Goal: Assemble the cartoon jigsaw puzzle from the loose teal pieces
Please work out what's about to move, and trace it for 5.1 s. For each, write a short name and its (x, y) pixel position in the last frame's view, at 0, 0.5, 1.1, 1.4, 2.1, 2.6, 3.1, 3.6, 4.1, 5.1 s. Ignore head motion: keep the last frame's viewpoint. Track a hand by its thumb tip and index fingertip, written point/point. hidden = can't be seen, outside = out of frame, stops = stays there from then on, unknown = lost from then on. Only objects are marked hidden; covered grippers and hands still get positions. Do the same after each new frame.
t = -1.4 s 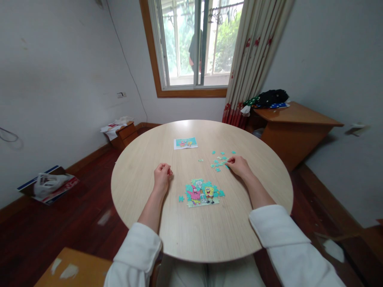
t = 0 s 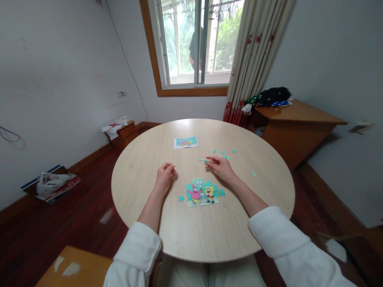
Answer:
teal jigsaw piece: (206, 162) (203, 165) (205, 167) (204, 167) (204, 167) (203, 166) (203, 168) (204, 167) (203, 166) (196, 170)
left hand: (175, 166)/(172, 167) (178, 168)/(175, 169) (178, 168)/(173, 171) (179, 168)/(174, 171) (178, 165)/(175, 168) (179, 167)/(176, 168) (180, 170)/(175, 171) (181, 169)/(175, 171) (182, 168)/(176, 172) (185, 168)/(193, 173)
right hand: (205, 163)/(205, 159) (204, 165)/(203, 164) (206, 165)/(202, 165) (205, 166)/(202, 165) (206, 166)/(202, 164) (205, 166)/(202, 163) (204, 166)/(202, 164) (207, 166)/(202, 164) (205, 167)/(201, 164) (196, 173)/(194, 168)

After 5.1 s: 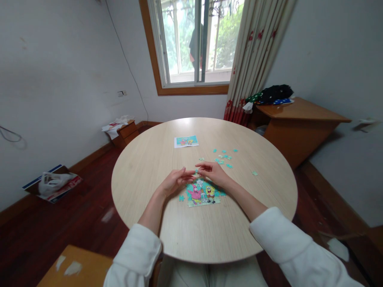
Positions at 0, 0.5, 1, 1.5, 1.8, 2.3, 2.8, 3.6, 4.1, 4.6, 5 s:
teal jigsaw piece: (197, 170) (191, 171) (181, 167) (179, 166) stops
partly assembled cartoon jigsaw puzzle: (203, 193) (203, 193) (203, 193) (203, 193) (203, 193) (203, 193) (203, 193) (203, 184) stops
left hand: (186, 168)/(194, 173) (188, 170)/(191, 171) (184, 168)/(182, 162) (183, 167)/(180, 163) (183, 167)/(179, 163) (184, 167)/(180, 163) (183, 167)/(180, 162) (183, 167)/(178, 162) stops
right hand: (197, 172)/(194, 168) (197, 172)/(195, 168) (197, 172)/(196, 169) (197, 173)/(196, 170) (198, 173)/(197, 171) (199, 170)/(199, 169) (199, 171)/(198, 171) (201, 182)/(198, 168) (201, 183)/(198, 176) (202, 181)/(195, 175) (193, 179)/(192, 165)

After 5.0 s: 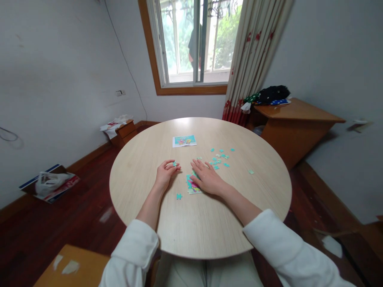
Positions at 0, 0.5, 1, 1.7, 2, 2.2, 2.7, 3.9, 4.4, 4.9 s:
left hand: (179, 166)/(174, 162) (178, 166)/(174, 161) (178, 167)/(174, 161) (177, 167)/(173, 161) (177, 167)/(174, 161) (178, 167)/(174, 161) (178, 167)/(175, 162) (175, 162)/(172, 157) stops

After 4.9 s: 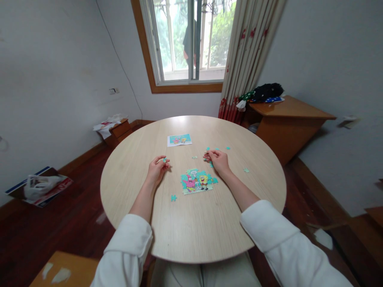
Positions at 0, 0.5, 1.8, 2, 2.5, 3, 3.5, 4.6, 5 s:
teal jigsaw piece: (164, 161) (164, 161) (169, 160) stops
left hand: (167, 161)/(165, 158) (167, 162)/(164, 158) (174, 163)/(170, 158) stops

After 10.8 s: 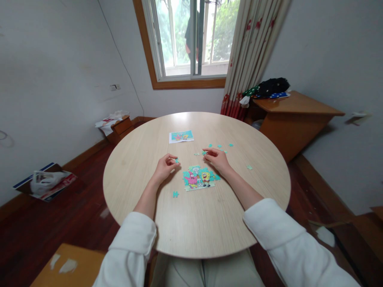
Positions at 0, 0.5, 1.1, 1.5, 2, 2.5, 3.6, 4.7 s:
teal jigsaw piece: (177, 161) (177, 161) (177, 161) (176, 161) (162, 155) (164, 156) (164, 157) hidden
teal jigsaw piece: (204, 153) (204, 153) (202, 155) (201, 156) (209, 150) (211, 149) (209, 159) (209, 157)
left hand: (181, 164)/(176, 160) (181, 165)/(177, 160) (181, 165)/(177, 160) (180, 166)/(176, 160) (166, 156)/(160, 153) (167, 157)/(162, 154) (166, 154)/(163, 155) (165, 153)/(161, 156)
right hand: (204, 156)/(202, 150) (203, 156)/(202, 151) (201, 158)/(200, 153) (200, 159)/(199, 155) (207, 152)/(208, 148) (210, 149)/(212, 147) (204, 161)/(203, 162) (226, 155)/(222, 154)

